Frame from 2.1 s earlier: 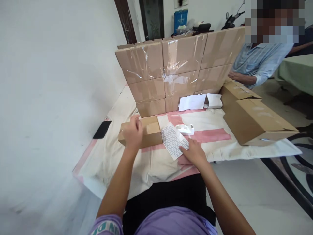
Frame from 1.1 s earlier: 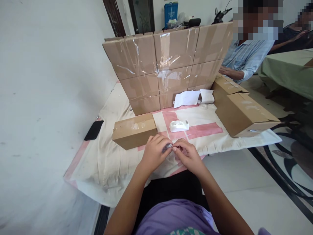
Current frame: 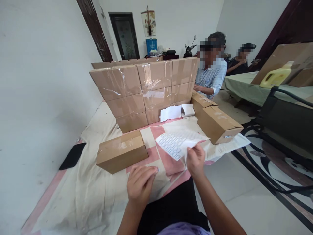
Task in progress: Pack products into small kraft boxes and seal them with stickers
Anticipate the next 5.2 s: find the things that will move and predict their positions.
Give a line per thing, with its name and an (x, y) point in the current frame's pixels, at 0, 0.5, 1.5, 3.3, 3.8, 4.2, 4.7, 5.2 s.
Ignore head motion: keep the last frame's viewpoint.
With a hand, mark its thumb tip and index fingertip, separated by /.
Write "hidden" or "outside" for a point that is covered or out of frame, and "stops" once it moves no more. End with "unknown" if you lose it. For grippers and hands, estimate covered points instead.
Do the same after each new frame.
sealed kraft box: (122, 151) (122, 151) (123, 146) (237, 138) (221, 122) (220, 118) (218, 112) (218, 112)
white sticker sheet: (177, 143) (183, 129) stops
taped kraft box: (220, 124) (220, 124) (220, 124) (220, 124) (198, 106) (188, 106) (169, 106) hidden
left hand: (154, 171)/(158, 171) (147, 165)/(151, 162) (112, 137)/(111, 133) unknown
right hand: (186, 144)/(185, 145) (180, 132)/(182, 125) (139, 149)/(140, 150) (236, 151)/(264, 143) (222, 132)/(241, 124) unknown

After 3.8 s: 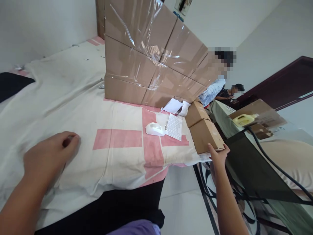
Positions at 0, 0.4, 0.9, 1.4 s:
sealed kraft box: (206, 136) (207, 132) (208, 126) (208, 126)
taped kraft box: (196, 113) (193, 109) (184, 98) hidden
left hand: (77, 138)/(76, 142) (79, 137)/(77, 140) (93, 114)/(89, 116) (97, 89)/(98, 93)

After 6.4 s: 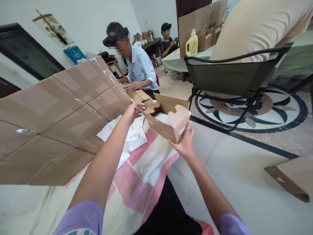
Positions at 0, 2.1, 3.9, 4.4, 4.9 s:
kraft box with loose flaps: (165, 117) (138, 100) stops
kraft box with purple product: hidden (210, 139) (157, 119) (158, 118) (159, 119)
left hand: (144, 101)/(144, 106) (160, 162)/(160, 152) unknown
right hand: (169, 140)/(189, 121) (210, 166)/(207, 157) (166, 120)/(166, 115) (170, 120)/(167, 113) (171, 119)/(169, 109)

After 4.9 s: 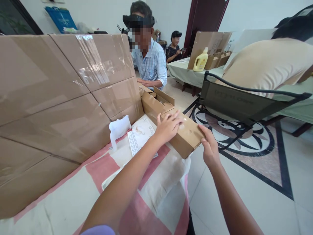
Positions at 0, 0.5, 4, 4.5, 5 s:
kraft box with purple product: (183, 134) (187, 139) (181, 127) stops
left hand: (178, 124)/(184, 124) (181, 125)/(185, 122) outside unknown
right hand: (202, 139)/(199, 126) (163, 103)/(166, 96) outside unknown

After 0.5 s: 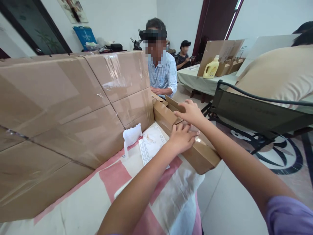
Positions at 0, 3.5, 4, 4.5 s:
kraft box with purple product: (200, 150) (193, 137) stops
left hand: (195, 137)/(199, 133) outside outside unknown
right hand: (176, 113)/(179, 105) outside unknown

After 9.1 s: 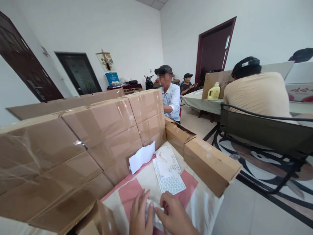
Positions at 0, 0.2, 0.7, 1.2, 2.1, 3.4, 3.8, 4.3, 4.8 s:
white tape dispenser: (155, 214) (156, 215) (154, 213) (152, 214) (142, 214) stops
kraft box with tape marks: (95, 222) (95, 222) (95, 222) (95, 222) (95, 222) (95, 222) (95, 222) outside outside
right hand: (158, 211)/(161, 212) (159, 209)/(161, 212) (155, 213)/(156, 218) (162, 220)/(171, 232) outside outside outside outside/(75, 231) outside/(75, 232)

